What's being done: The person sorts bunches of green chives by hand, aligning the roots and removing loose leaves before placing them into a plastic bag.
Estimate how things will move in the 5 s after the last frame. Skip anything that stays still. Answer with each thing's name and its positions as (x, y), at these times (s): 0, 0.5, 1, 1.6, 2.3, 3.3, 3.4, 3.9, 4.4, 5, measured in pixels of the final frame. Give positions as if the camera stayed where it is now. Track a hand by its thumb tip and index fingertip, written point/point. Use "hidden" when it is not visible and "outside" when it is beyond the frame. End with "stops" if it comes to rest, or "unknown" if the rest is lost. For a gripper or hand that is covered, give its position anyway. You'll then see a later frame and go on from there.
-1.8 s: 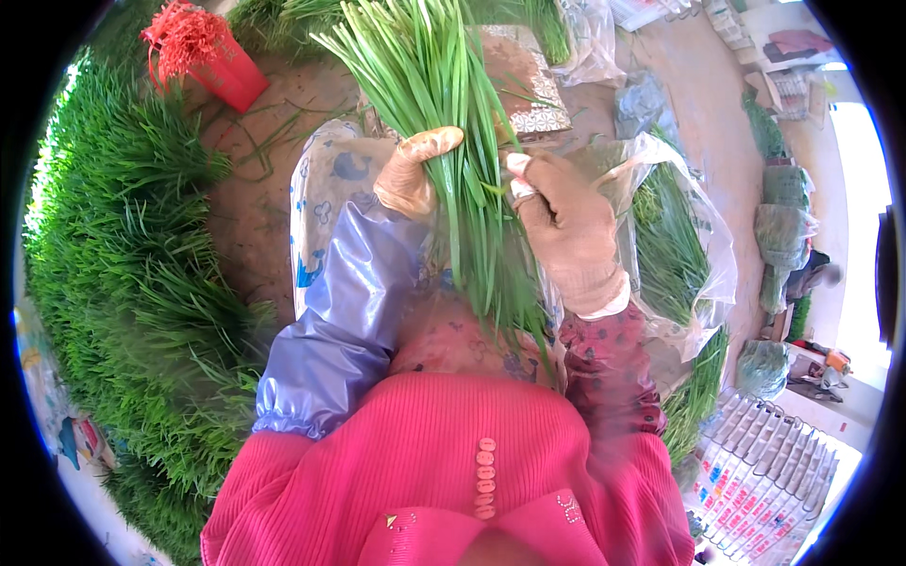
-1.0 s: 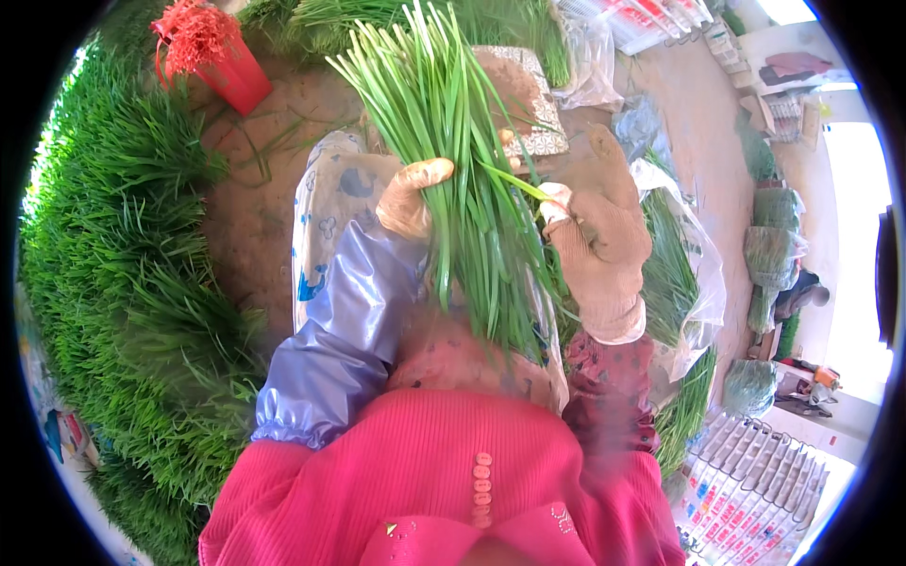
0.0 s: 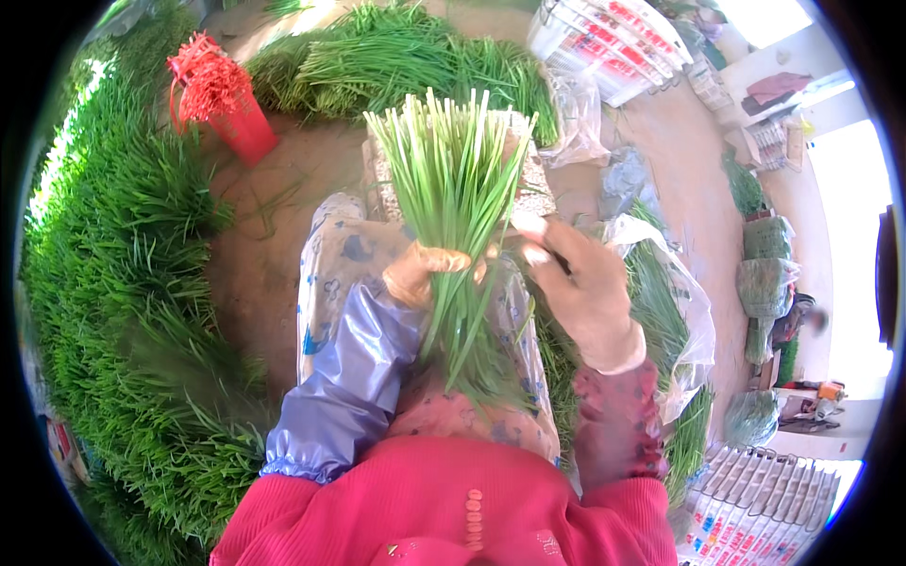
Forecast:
bunch of green chives: (456, 233) (469, 243) (475, 241) (537, 277) (545, 284) (548, 296) (553, 290) (574, 257) (554, 264) (535, 250)
left hand: (461, 263)/(487, 232) (473, 294)/(501, 270) (466, 294)/(501, 263) (526, 331)/(546, 292) (520, 344)/(553, 306) (528, 343)/(559, 279) (522, 314)/(546, 262) (519, 217)/(520, 174) (531, 195)/(534, 181) (511, 141)/(514, 92)
right hand: (541, 258)/(534, 233) (508, 175)/(519, 163) (643, 181)/(649, 160) (574, 220)/(572, 155) (699, 181)/(690, 187) (602, 216)/(600, 202) (615, 206)/(613, 195) (653, 170)/(650, 143) (614, 175)/(610, 148) (548, 146)/(541, 112)

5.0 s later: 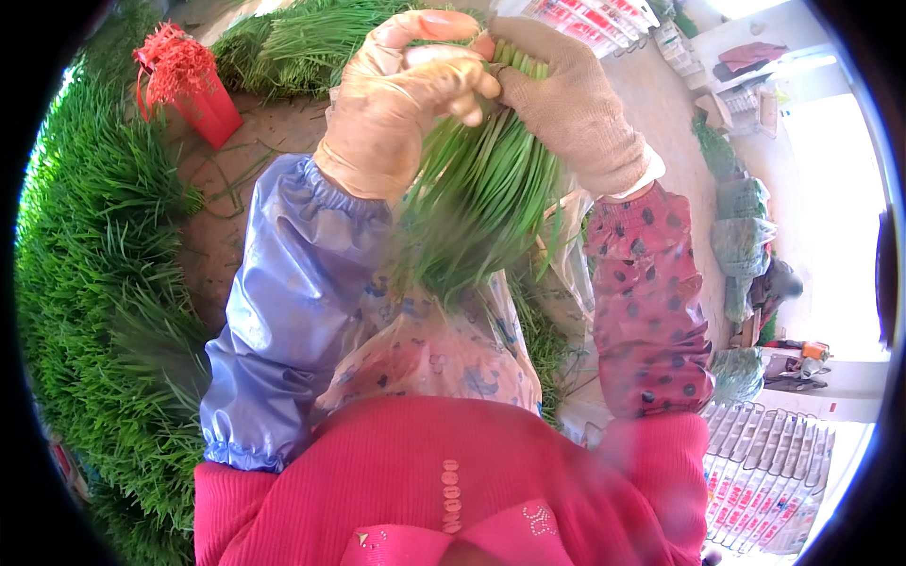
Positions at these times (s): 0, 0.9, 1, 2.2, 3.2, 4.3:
bunch of green chives: (484, 170) (606, 116) (609, 118) (388, 174) (573, 194) (525, 248)
thin red tie: hidden hidden hidden hidden (169, 93) (382, 118)
left hand: (448, 62)/(451, 22) (480, 103)/(464, 14) (501, 110)/(493, 4) (355, 130)/(341, 116) (161, 100)/(165, 106) (367, 121)/(368, 121)
right hand: (488, 69)/(480, 41) (703, 32)/(704, 30) (697, 26)/(698, 24) (390, 185)/(380, 137) (572, 202)/(578, 170) (536, 243)/(557, 207)

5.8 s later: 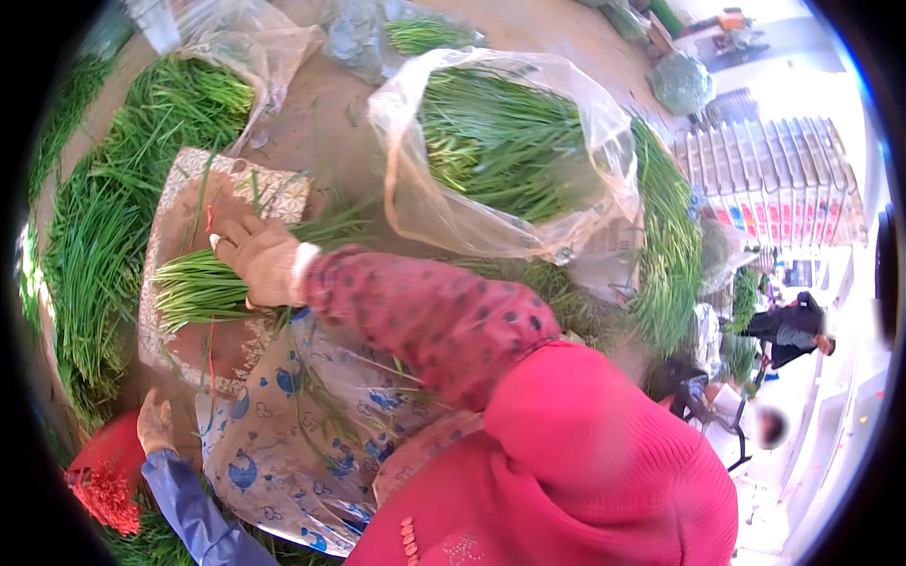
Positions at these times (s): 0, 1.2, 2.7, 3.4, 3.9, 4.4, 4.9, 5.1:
bunch of green chives: (243, 275) (302, 259) stops
bunch of green chives: hidden (527, 138) (518, 139) (544, 135) (532, 170) (516, 208) (504, 208) (504, 210)
left hand: (167, 405)/(156, 391) (201, 479)/(194, 472) (209, 482)/(202, 478) (193, 476)/(185, 471) (501, 273)/(479, 258) (528, 231)/(534, 235) (519, 228)/(520, 232) (516, 231)/(517, 234)
right hand: (260, 288)/(229, 239) (590, 159)/(572, 135) (579, 172)/(585, 133) (613, 148)/(608, 118) (575, 231)/(585, 211) (536, 281)/(545, 260) (557, 234)/(558, 232) (563, 236)/(556, 233)

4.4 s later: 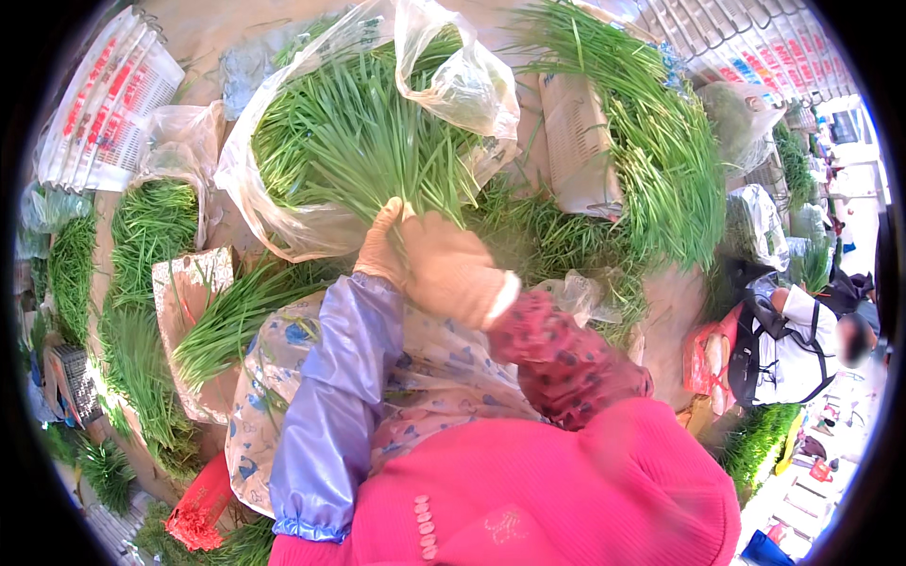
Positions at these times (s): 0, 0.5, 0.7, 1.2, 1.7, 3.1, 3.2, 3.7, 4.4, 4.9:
bunch of green chives: (389, 177) (390, 178) (392, 181) (398, 162) (427, 207) (127, 355) (136, 370) (160, 371) (152, 321) (245, 395)
left hand: (398, 199)/(418, 195) (390, 200)/(409, 198) (385, 205)/(408, 200) (468, 258)/(458, 214) (468, 277)/(461, 252) (162, 395)/(126, 386) (164, 412)/(145, 389) (184, 405)/(164, 386) (254, 441)/(238, 376) (233, 414)/(238, 392)
right hand: (418, 252)/(423, 223) (459, 176)/(474, 168) (461, 177)/(464, 173) (423, 250)/(437, 198) (453, 296)/(451, 262) (141, 452)/(124, 422) (165, 447)/(145, 415) (192, 445)/(167, 417) (165, 403)/(143, 377) (285, 427)/(242, 427)

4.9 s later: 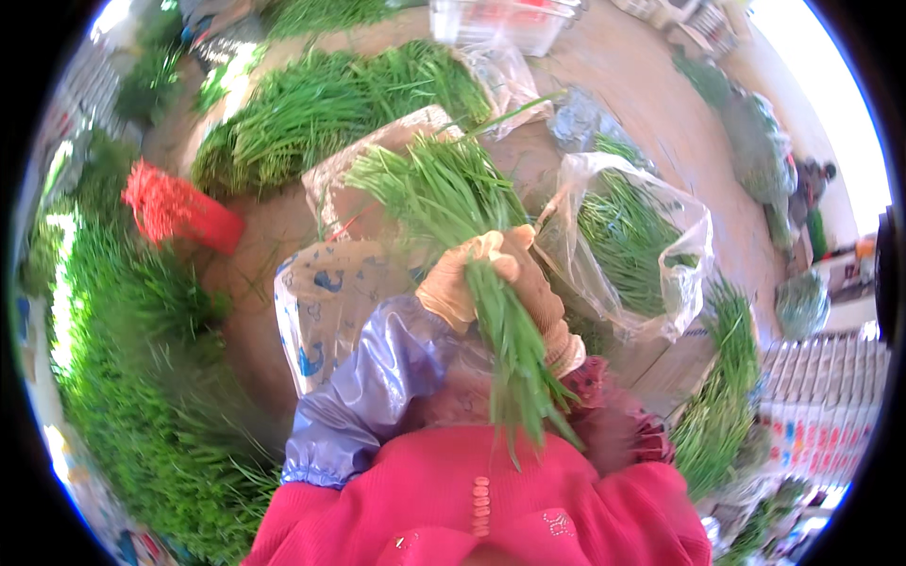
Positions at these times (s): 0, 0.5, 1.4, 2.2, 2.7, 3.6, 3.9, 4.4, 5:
bunch of green chives: (474, 248) (496, 223) (466, 322) (481, 325) (480, 315) (465, 322) (464, 317) (463, 319) (470, 316)
left hand: (498, 245)/(515, 246) (486, 309)/(499, 276) (409, 380)/(434, 350) (409, 347)/(431, 333) (406, 315)/(465, 275) (381, 321)/(437, 283) (383, 330)/(435, 282) (378, 332)/(424, 285) (389, 323)/(442, 288)
right hand: (498, 297)/(504, 260) (468, 280)/(481, 242) (616, 300)/(610, 301) (616, 317)/(629, 298) (562, 311)/(569, 290) (607, 346)/(616, 349) (534, 345)/(540, 341) (591, 333)/(594, 327) (539, 329)/(542, 310)

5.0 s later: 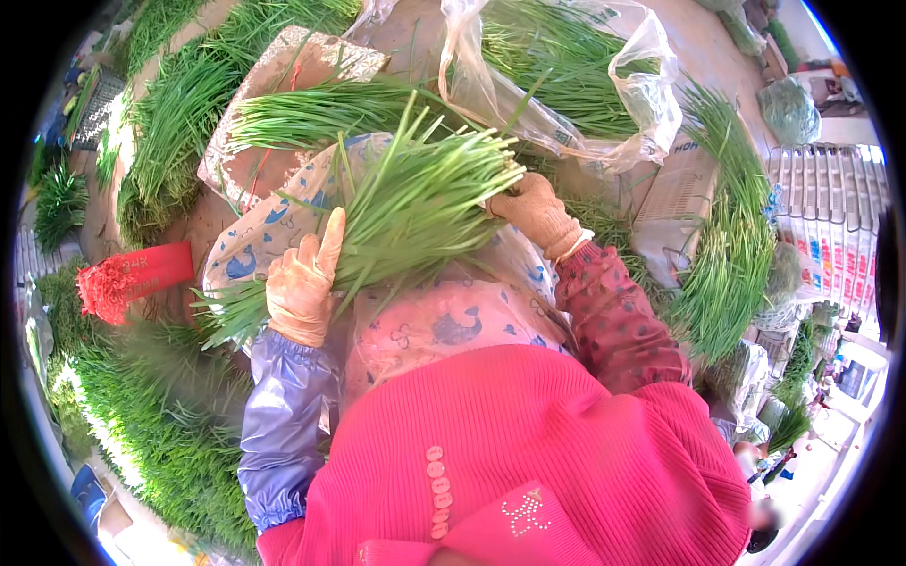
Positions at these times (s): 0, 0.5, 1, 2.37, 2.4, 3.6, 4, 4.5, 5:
bunch of green chives: (394, 219) (395, 235) (389, 240) (381, 243) (382, 242) (386, 249) (366, 240) (357, 239) (362, 233)
left hand: (318, 267)/(340, 207) (312, 257)/(356, 215) (306, 261)/(352, 225) (299, 249)/(351, 223) (298, 249)/(350, 223) (291, 265)/(346, 229) (285, 271)/(324, 215) (292, 277)/(313, 211) (295, 275)/(313, 211)
right hand: (484, 199)/(484, 175) (564, 168)/(574, 166) (530, 163)/(535, 166) (501, 180)/(498, 163) (502, 176)/(501, 161) (519, 183)/(523, 183) (486, 194)/(475, 168) (475, 175)/(463, 153) (479, 74)/(458, 80)

